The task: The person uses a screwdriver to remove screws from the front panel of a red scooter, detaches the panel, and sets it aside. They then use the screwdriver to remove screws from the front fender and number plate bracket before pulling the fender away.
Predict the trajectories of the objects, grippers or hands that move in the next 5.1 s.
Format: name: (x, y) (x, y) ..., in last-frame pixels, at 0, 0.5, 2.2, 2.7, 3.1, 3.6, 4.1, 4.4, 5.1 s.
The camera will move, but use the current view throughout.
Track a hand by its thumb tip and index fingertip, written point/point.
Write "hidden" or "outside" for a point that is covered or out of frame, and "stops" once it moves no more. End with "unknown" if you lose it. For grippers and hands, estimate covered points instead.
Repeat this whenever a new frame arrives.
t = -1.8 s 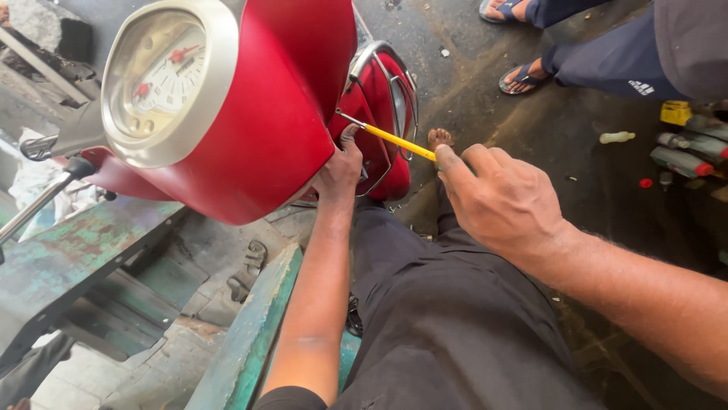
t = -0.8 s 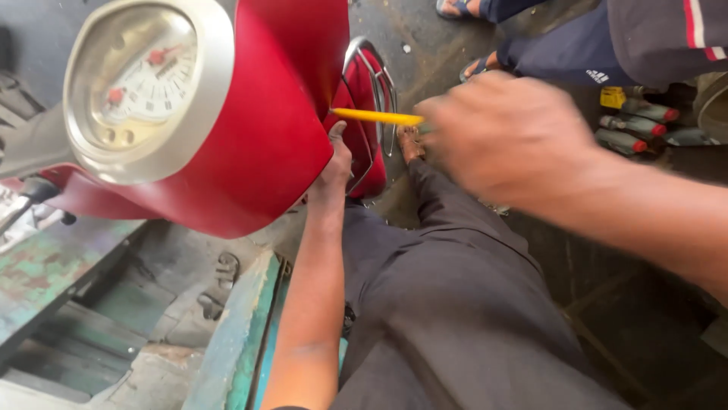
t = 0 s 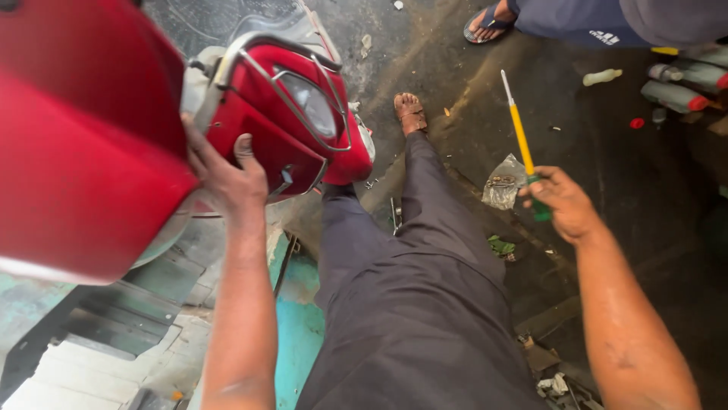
yellow screwdriver with green handle: (523, 146) (519, 132) (490, 213) (495, 202) (470, 184) (392, 127) (207, 82) (194, 87) (197, 100)
right hand: (538, 185)/(535, 173) (524, 167)/(524, 160) (472, 212)/(475, 213) (477, 201)/(484, 202) unknown

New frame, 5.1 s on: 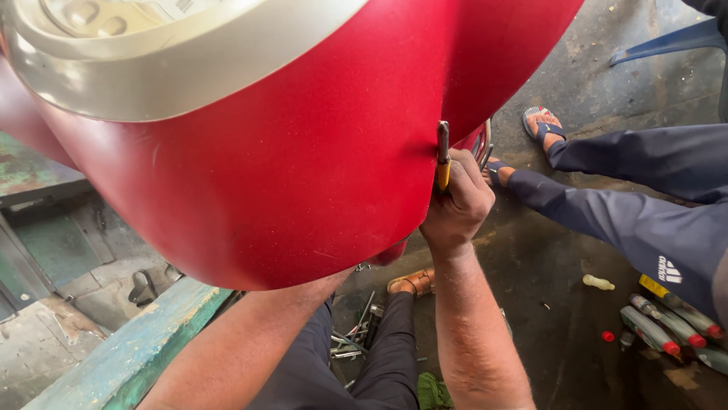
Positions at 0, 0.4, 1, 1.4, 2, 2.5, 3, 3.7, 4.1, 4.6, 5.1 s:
yellow screwdriver with green handle: (442, 174) (446, 159) (456, 146) (461, 148) (500, 352) (520, 339) (519, 340) (527, 363) (534, 362) (536, 400) (519, 379)
left hand: (344, 163)/(328, 148) (330, 170)/(318, 154) (406, 175)/(400, 157) (416, 192)/(413, 171) (422, 206)/(393, 177) (422, 201)/(391, 164) (423, 198)/(391, 160) (430, 199)/(396, 153) (433, 199)/(400, 152) (435, 198)/(402, 150) (439, 196)/(409, 144)
right hand: (419, 161)/(430, 156) (416, 156)/(428, 150) (421, 154)/(435, 148) (426, 167)/(439, 160) (481, 389)/(503, 351) (575, 409)/(588, 388) (575, 405)/(585, 377) outside/(584, 377) outside/(614, 382) outside outside

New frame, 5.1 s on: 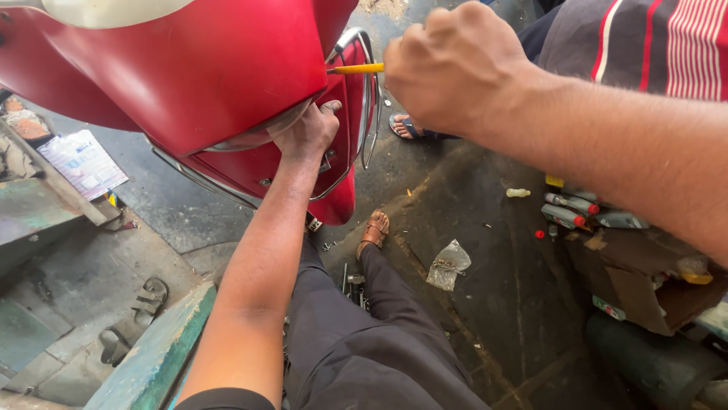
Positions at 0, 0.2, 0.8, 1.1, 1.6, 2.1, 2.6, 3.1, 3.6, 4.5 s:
yellow screwdriver with green handle: (371, 68) (355, 65) (342, 61) (359, 59) (350, 62) (363, 58) (360, 64) (350, 68) (354, 68) (352, 78)
left hand: (338, 105)/(302, 69) (338, 104)/(301, 70) (338, 103)/(299, 72) (339, 102)/(302, 73) (340, 102)/(301, 70) (342, 105)/(303, 74) (342, 104)/(301, 68) (342, 108)/(305, 78) (344, 108)/(312, 94) (346, 111)/(316, 99)
right hand: (413, 73)/(430, 71) (400, 63)/(391, 41) (388, 53)/(404, 45) (407, 68)/(397, 45) (389, 63)/(392, 54) (395, 56)/(408, 49) (397, 67)/(405, 58) (393, 70)/(389, 48) (390, 94)/(402, 74) (388, 81)/(397, 74)

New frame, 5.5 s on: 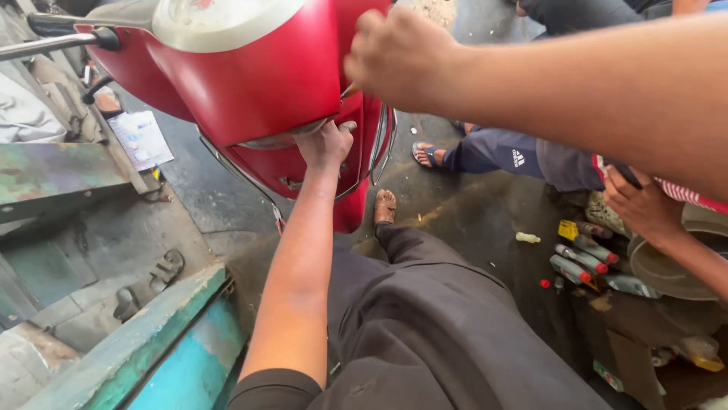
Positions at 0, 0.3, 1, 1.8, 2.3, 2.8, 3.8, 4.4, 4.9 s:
yellow screwdriver with green handle: (351, 89) (377, 86) (375, 80) (362, 91) (355, 93) (365, 87) (372, 87) (366, 89) (382, 88)
right hand: (616, 197)/(596, 201) (420, 100)/(425, 104) (396, 79)/(406, 66) (393, 98)/(406, 91) (394, 98)/(392, 85) (399, 86)/(398, 67) (404, 82)/(413, 77) (400, 97)/(416, 91) (417, 97)/(423, 93)

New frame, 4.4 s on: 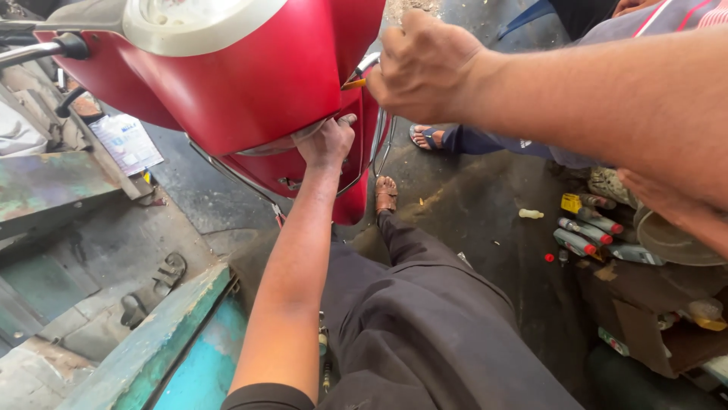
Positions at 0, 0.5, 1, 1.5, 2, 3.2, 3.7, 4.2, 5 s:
yellow screwdriver with green handle: (358, 83) (375, 80) (452, 180) (468, 186) (471, 183) (414, 202) (234, 273) (204, 303) (200, 217)
left hand: (353, 112)/(323, 90) (348, 117)/(317, 87) (349, 151)/(324, 109) (357, 110)/(327, 63) (348, 108)/(304, 77) (407, 216)/(385, 181) (238, 251)/(254, 243) (201, 289)/(221, 279) (212, 220)/(209, 208)
right hand: (395, 89)/(412, 81) (413, 87)/(420, 82) (473, 193)/(472, 186) (484, 204)/(482, 201) (487, 200)/(485, 198) (448, 232)/(444, 212) (357, 160)/(353, 164) (346, 142)/(347, 147) (412, 197)/(483, 178)

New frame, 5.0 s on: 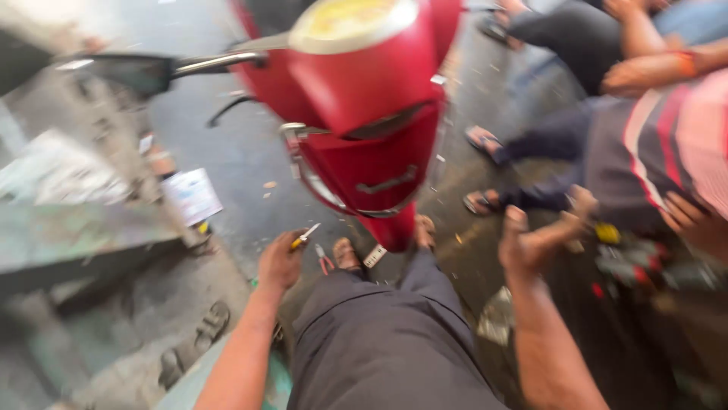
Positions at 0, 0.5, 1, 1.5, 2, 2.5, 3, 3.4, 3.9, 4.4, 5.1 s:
yellow screwdriver with green handle: (296, 244) (253, 289) (252, 309) (373, 266) (462, 268) (440, 260) (430, 249) (430, 250) (431, 253) (430, 253) (458, 259)
left hand: (306, 247)/(304, 236) (263, 287)/(265, 277) (257, 306)/(258, 296) (384, 253)/(393, 244) (420, 235)/(418, 229) (416, 229)/(414, 228) (419, 233)/(414, 231) (420, 236)/(417, 236) (420, 236)/(410, 229) (421, 237)/(420, 233) (444, 232)/(449, 233)
right hand: (515, 217)/(581, 200) (424, 211)/(408, 214) (434, 214)/(410, 211) (399, 291)/(394, 273) (465, 292)/(471, 284) (465, 276)/(471, 268) (447, 265)/(451, 265) (443, 268)/(446, 255) (449, 262)/(449, 264) (450, 258)/(445, 257) (473, 282)/(476, 270)

